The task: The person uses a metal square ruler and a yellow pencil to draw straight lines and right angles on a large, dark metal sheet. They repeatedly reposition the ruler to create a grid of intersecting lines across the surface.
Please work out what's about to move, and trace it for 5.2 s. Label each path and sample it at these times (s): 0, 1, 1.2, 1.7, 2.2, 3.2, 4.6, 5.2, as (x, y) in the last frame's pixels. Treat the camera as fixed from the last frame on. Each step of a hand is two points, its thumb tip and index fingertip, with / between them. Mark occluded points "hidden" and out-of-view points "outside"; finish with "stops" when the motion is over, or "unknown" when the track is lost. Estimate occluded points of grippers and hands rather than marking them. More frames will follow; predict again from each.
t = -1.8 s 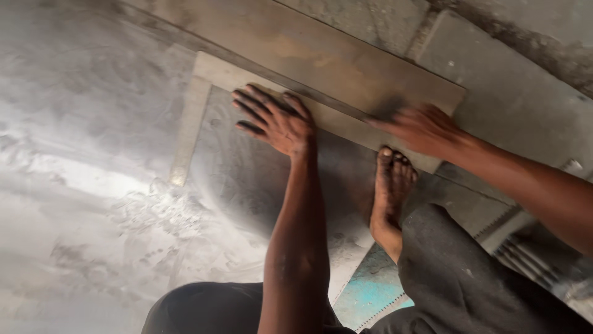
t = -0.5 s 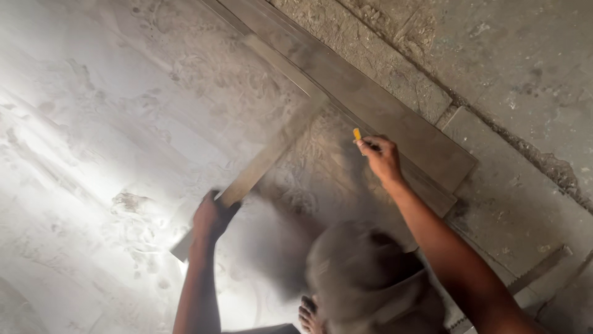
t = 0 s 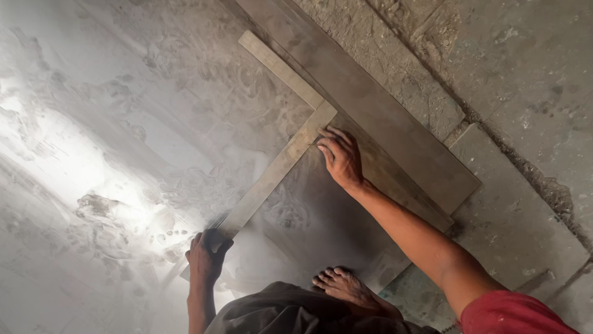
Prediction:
L-shaped metal square ruler: (267, 184) (268, 181) (272, 174) (261, 183) (261, 184) (148, 279) (147, 310) (149, 303)
short yellow pencil: (319, 139) (292, 184) (261, 213) (202, 267) (193, 269) hidden (204, 280) outside
left hand: (232, 242)/(216, 232) (226, 235)/(211, 223) (213, 212)/(215, 214) (220, 204)/(222, 203) (222, 203)/(221, 204) (101, 331)/(85, 327) outside (109, 322)/(112, 320)
right hand: (323, 145)/(324, 142) (295, 189)/(288, 186) (239, 258)/(233, 259) (209, 268)/(202, 267) (195, 271)/(191, 269) (178, 207)/(172, 196) (200, 285)/(193, 264) outside

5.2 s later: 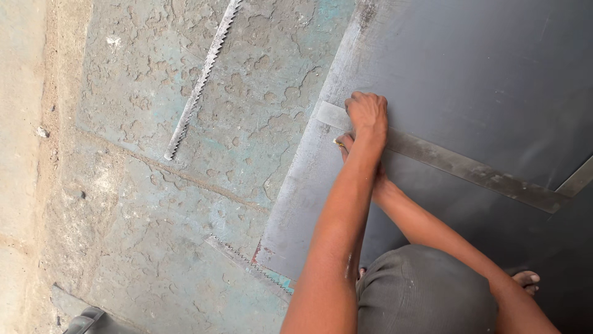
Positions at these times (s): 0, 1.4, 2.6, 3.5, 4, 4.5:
short yellow pencil: (337, 142) (327, 129) (335, 135) (329, 156) (325, 128) (426, 227)
right hand: (341, 150)/(340, 139) (329, 132)/(332, 128) (330, 136)/(334, 128) (320, 162)/(325, 157) (325, 128)/(327, 124) (428, 230)/(432, 222)

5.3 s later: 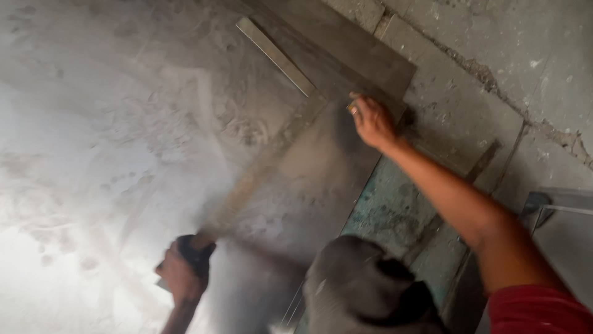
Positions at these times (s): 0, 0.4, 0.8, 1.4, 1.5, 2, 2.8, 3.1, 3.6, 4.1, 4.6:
L-shaped metal square ruler: (246, 183) (300, 166) (303, 160) (305, 148) (303, 154) (299, 156) (235, 254) outside outside (210, 332) (205, 324)
short yellow pencil: (354, 109) (340, 107) (339, 107) (278, 238) (268, 259) (254, 257) (193, 210) (232, 241) (272, 273) (274, 269) hidden
left hand: (211, 245)/(192, 240) (276, 236)/(261, 233) (274, 234)/(256, 231) (257, 208)/(258, 210) (259, 203)/(260, 205) (264, 201)/(263, 201) (196, 316)/(184, 309) outside outside outside outside
right hand: (353, 106)/(353, 95) (342, 106)/(340, 101) (342, 106)/(340, 103) (294, 239)/(285, 239) (278, 254)/(269, 256) (260, 257)/(254, 257) (200, 214)/(195, 209) (151, 240)/(140, 237) (263, 277)/(259, 253) (266, 273)/(261, 250) (233, 329)/(224, 319)

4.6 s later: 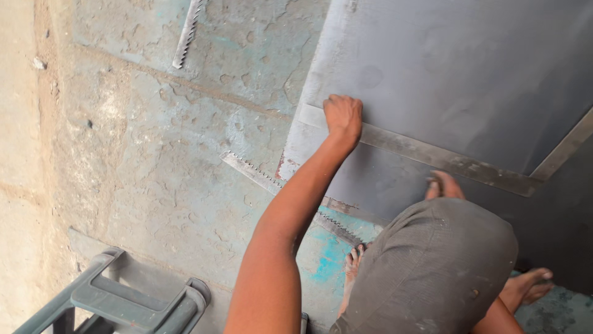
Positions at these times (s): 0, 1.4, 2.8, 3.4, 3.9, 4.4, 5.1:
L-shaped metal square ruler: (413, 149) (418, 147) (417, 145) (416, 145) (407, 142) (346, 64) (362, 69)
short yellow pencil: hidden (487, 192) (312, 167) (301, 129) (384, 82) (479, 29) hidden
left hand: (349, 107)/(348, 111) (346, 111)/(345, 113) (365, 100)/(363, 105) (362, 101)/(361, 105) (343, 111)/(343, 113) (340, 159)/(315, 142) (353, 172)/(332, 156)
right hand: (434, 186)/(438, 174) (472, 184)/(492, 171) (299, 166)/(299, 164) (287, 116)/(287, 109) (383, 212)/(379, 207) (485, 41)/(484, 29) outside

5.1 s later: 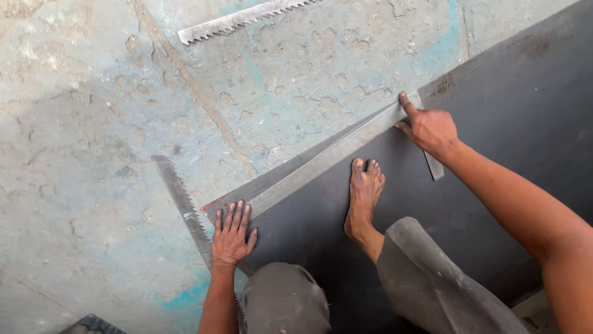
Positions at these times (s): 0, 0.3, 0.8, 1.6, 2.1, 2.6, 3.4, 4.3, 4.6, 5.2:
L-shaped metal square ruler: (320, 164) (318, 163) (299, 170) (293, 174) stops
left hand: (255, 227)/(247, 204) (250, 221)/(245, 201) (244, 214)/(214, 207) (240, 212)/(207, 208) stops
right hand: (397, 127)/(403, 93) (397, 130)/(401, 104) (383, 139)/(384, 111) (388, 135)/(395, 108) (387, 136)/(393, 110) (386, 137)/(393, 111) (386, 137)/(392, 112) (386, 137)/(392, 112) (387, 137)/(393, 112) (377, 110)/(371, 110)

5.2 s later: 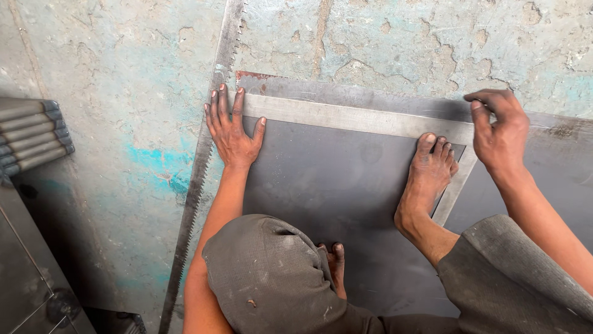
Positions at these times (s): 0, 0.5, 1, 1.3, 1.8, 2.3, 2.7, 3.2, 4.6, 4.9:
L-shaped metal square ruler: (345, 117) (350, 118) (345, 117) (340, 115) (335, 114) (329, 112) (326, 114) (330, 114) (348, 115) (347, 114)
short yellow pencil: hidden (514, 133) (504, 131) (413, 78) (263, 63) (252, 72) (344, 93) (448, 117) (493, 138) (496, 136)
left hand: (266, 118)/(241, 89) (265, 117)/(240, 88) (266, 117)/(240, 87) (269, 114)/(231, 83) (273, 116)/(226, 84) (276, 117)/(228, 86) (276, 115)/(228, 85) (270, 114)/(224, 87) (269, 112)/(224, 80) (268, 111)/(227, 80)
right hand: (482, 106)/(474, 102) (517, 119)/(512, 114) (508, 135)/(511, 125) (423, 89)/(419, 78) (292, 65)/(268, 54) (280, 76)/(260, 64) (291, 88)/(265, 85) (496, 126)/(455, 112) (467, 144)/(491, 125) (467, 144)/(493, 131)

